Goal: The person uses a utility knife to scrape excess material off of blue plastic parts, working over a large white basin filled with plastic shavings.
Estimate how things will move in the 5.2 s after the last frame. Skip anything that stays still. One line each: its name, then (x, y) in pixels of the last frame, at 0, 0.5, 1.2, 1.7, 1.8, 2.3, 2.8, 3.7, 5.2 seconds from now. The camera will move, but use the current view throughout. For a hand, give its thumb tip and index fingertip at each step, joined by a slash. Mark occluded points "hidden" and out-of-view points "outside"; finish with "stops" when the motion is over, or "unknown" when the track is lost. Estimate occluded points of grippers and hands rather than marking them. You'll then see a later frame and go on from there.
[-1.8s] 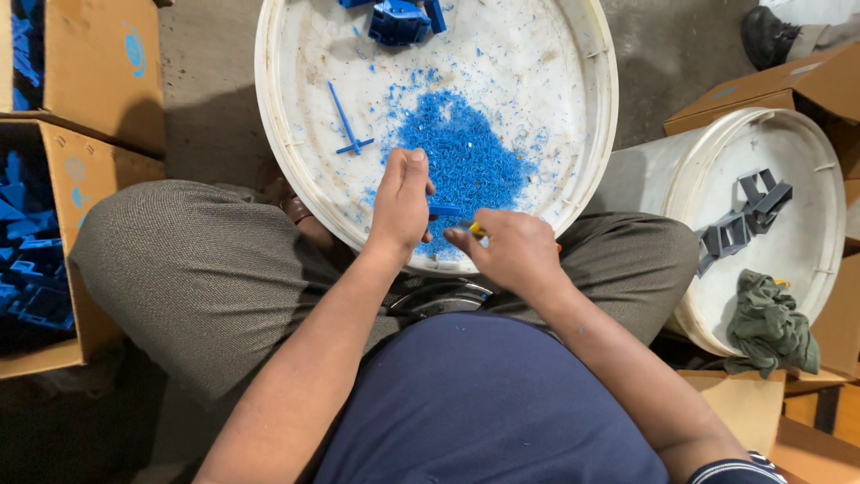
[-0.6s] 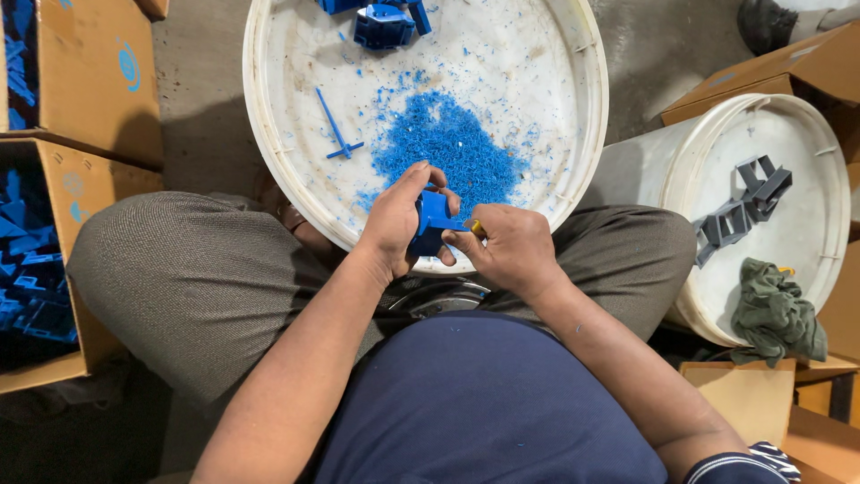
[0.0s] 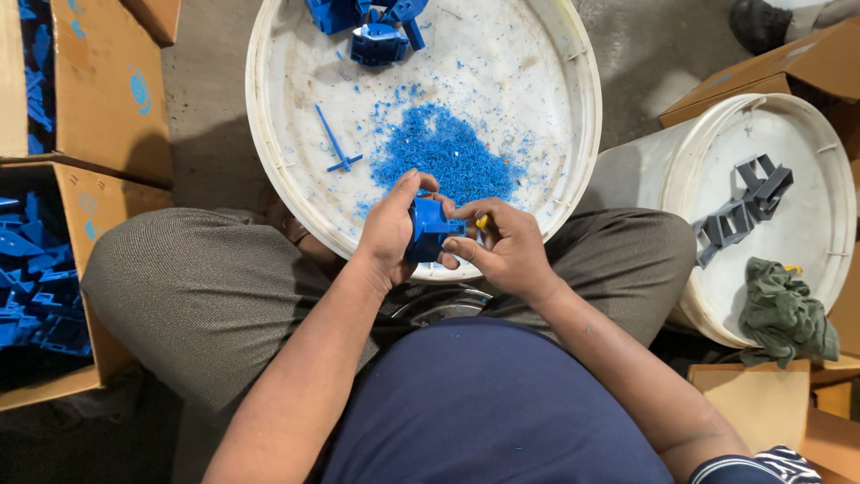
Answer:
yellow utility knife: (482, 223) (494, 233) (531, 208) (518, 213) (509, 224) (451, 80) (433, 40) (399, 155) (480, 158)
blue plastic part: (429, 229) (435, 230) (343, 175) hidden hidden hidden hidden hidden hidden
blue plastic part: (379, 44) (379, 44) (379, 44) (379, 44) (379, 44) (379, 44) (365, 17) (399, 160) (436, 166)
left hand: (409, 170)/(435, 183) (431, 187)/(438, 188) (329, 133)/(318, 140) (326, 118)/(290, 94) (391, 133)/(376, 130) (426, 148)/(408, 143) (407, 135)/(386, 124) (388, 151)/(383, 133) (415, 154)/(428, 137)
right hand: (449, 246)/(459, 221) (475, 222)/(468, 211) (511, 175)/(500, 163) (501, 200)/(493, 185) (490, 217)/(484, 201) (439, 95)/(440, 71) (372, 54)/(360, 27) (395, 176)/(403, 143) (458, 167)/(450, 146)

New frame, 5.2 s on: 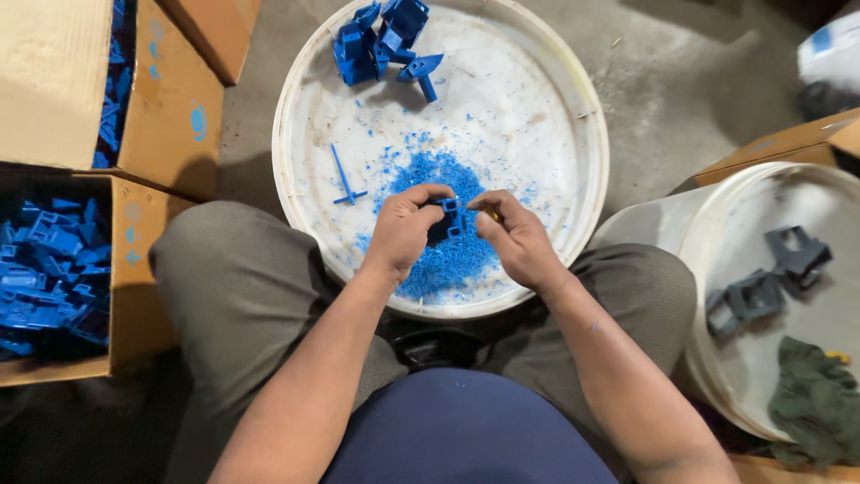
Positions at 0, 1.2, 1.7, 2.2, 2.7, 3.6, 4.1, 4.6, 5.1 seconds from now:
yellow utility knife: (494, 215) (464, 239) (460, 251) (458, 263) (479, 233) (465, 230) (466, 235) (461, 238) (466, 231)
blue plastic part: (447, 219) (441, 242) (437, 245) (435, 242) (435, 226) (450, 228) (449, 227) (448, 226) (447, 220)
left hand: (439, 208)/(452, 194) (437, 207)/(437, 208) (437, 209)/(436, 210) (436, 207)/(435, 208) (425, 201)/(435, 211) (424, 206)/(432, 219) (426, 206)/(431, 222) (428, 201)/(426, 232) (416, 193)/(420, 230)
right hand: (474, 222)/(470, 204) (428, 289)/(463, 246) (425, 281)/(466, 258) (425, 279)/(470, 273) (451, 241)/(465, 244) (429, 261)/(464, 239) (428, 261)/(463, 242) (428, 262)/(471, 254) (433, 258)/(467, 239)

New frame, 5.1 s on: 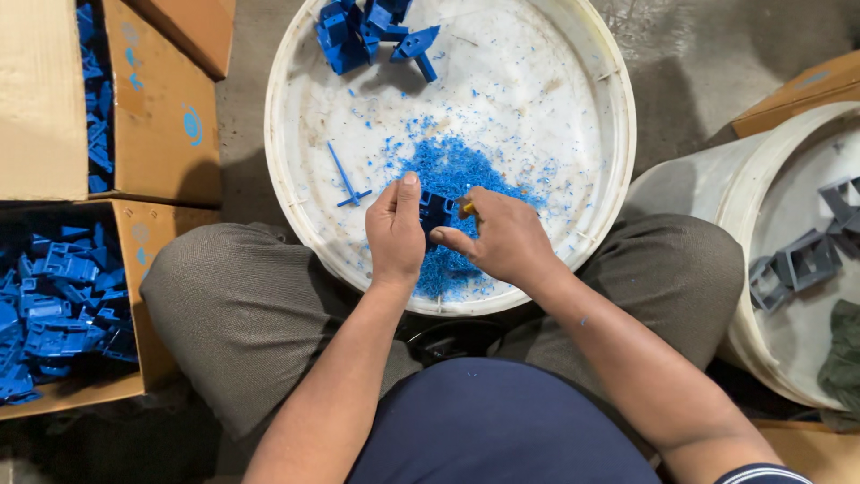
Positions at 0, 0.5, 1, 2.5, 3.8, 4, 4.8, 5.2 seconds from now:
left hand: (408, 176)/(418, 215) (423, 177)/(425, 215) (414, 172)/(421, 207) (428, 218)/(421, 214) (433, 185)/(433, 204) (435, 183)/(432, 204) (436, 182)/(437, 200) (431, 181)/(434, 197)
right hand: (435, 242)/(470, 217) (430, 237)/(469, 218) (431, 239)/(466, 222) (432, 236)/(474, 236) (427, 274)/(463, 220) (427, 269)/(459, 217) (425, 263)/(466, 228) (421, 262)/(464, 225)

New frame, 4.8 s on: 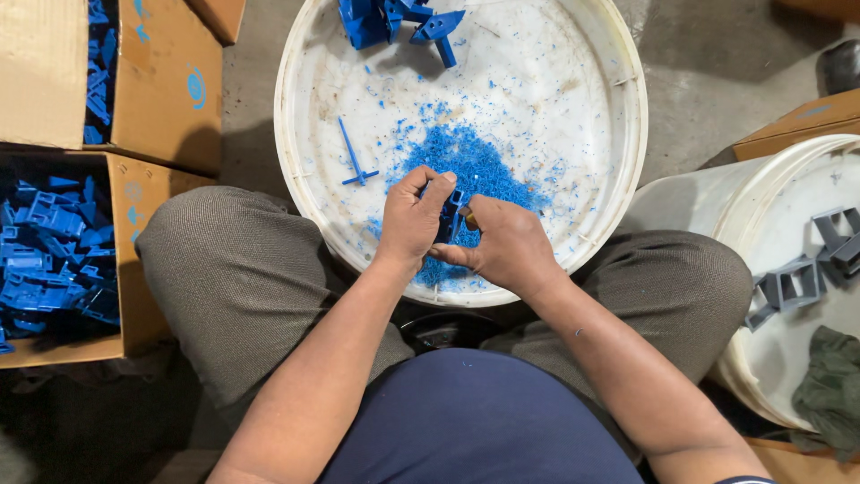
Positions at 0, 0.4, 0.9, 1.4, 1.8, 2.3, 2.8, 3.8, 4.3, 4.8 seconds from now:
yellow utility knife: (470, 216) (471, 212) (470, 219) (467, 212) (465, 220) (464, 218) (463, 232) (481, 217) (487, 202) (478, 210)
blue plastic part: (449, 215) (446, 214) (448, 214) (446, 214) (444, 213) (442, 212) (439, 206) (444, 198) (440, 194) (448, 193)
left hand: (451, 176)/(450, 195) (446, 175)/(447, 192) (447, 174)/(448, 191) (446, 173)/(445, 194) (444, 172)/(444, 192) (442, 172)/(444, 190) (432, 165)/(434, 186) (418, 173)/(426, 168) (430, 166)/(429, 170) (439, 172)/(437, 175)
right hand: (433, 256)/(476, 225) (430, 254)/(474, 222) (430, 255)/(474, 228) (432, 261)/(471, 219) (429, 256)/(472, 227) (427, 254)/(467, 225) (430, 247)/(478, 243) (450, 221)/(480, 234) (485, 190)/(479, 201) (449, 218)/(480, 225)

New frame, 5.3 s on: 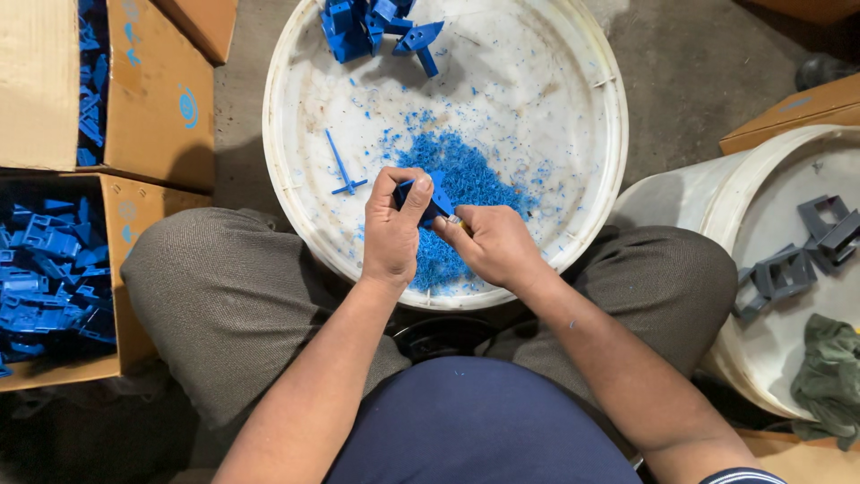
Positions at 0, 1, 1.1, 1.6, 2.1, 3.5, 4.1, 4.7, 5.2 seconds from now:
yellow utility knife: (460, 223) (451, 239) (450, 240) (453, 222) (452, 222) (479, 224) (479, 223) (455, 231) (460, 198)
blue plastic part: (430, 202) (425, 219) (421, 217) (422, 215) (421, 216) (427, 225) (427, 220) (423, 219) (403, 196)
left hand: (423, 180)/(422, 184) (414, 176)/(411, 196) (409, 174)/(407, 196) (406, 171)/(407, 192) (408, 172)/(409, 193) (428, 180)/(416, 205) (422, 177)/(418, 200) (410, 178)/(410, 197) (409, 176)/(395, 163)
right hand: (441, 226)/(462, 238) (442, 234)/(451, 234) (437, 251)/(449, 233) (418, 251)/(447, 224) (419, 251)/(448, 226) (418, 262)/(457, 241) (414, 258)/(458, 235) (419, 254)/(446, 235) (442, 206)/(435, 204)

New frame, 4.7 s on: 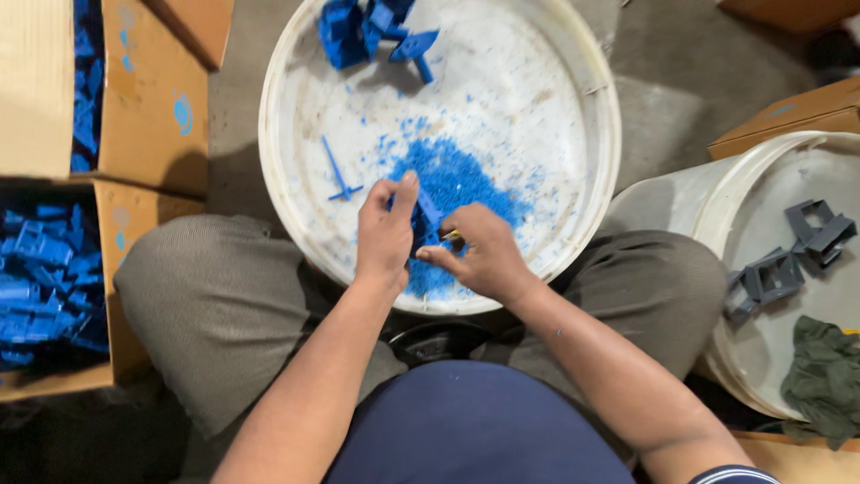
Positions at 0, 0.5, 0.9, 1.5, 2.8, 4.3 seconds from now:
yellow utility knife: (457, 235) (462, 202) (473, 207) (467, 234) (466, 244) (464, 249)
blue plastic part: (425, 223) (405, 200) (420, 210) (445, 241) (446, 247) (450, 240)
left hand: (412, 182)/(412, 201) (412, 181)/(398, 167) (422, 186)/(409, 169) (453, 198)/(448, 191) (458, 206)/(448, 201) (460, 198)/(448, 199)
right hand: (421, 258)/(448, 239) (444, 211)/(437, 208) (451, 213)/(461, 210) (432, 282)/(465, 238) (431, 276)/(469, 250) (428, 270)/(475, 261)

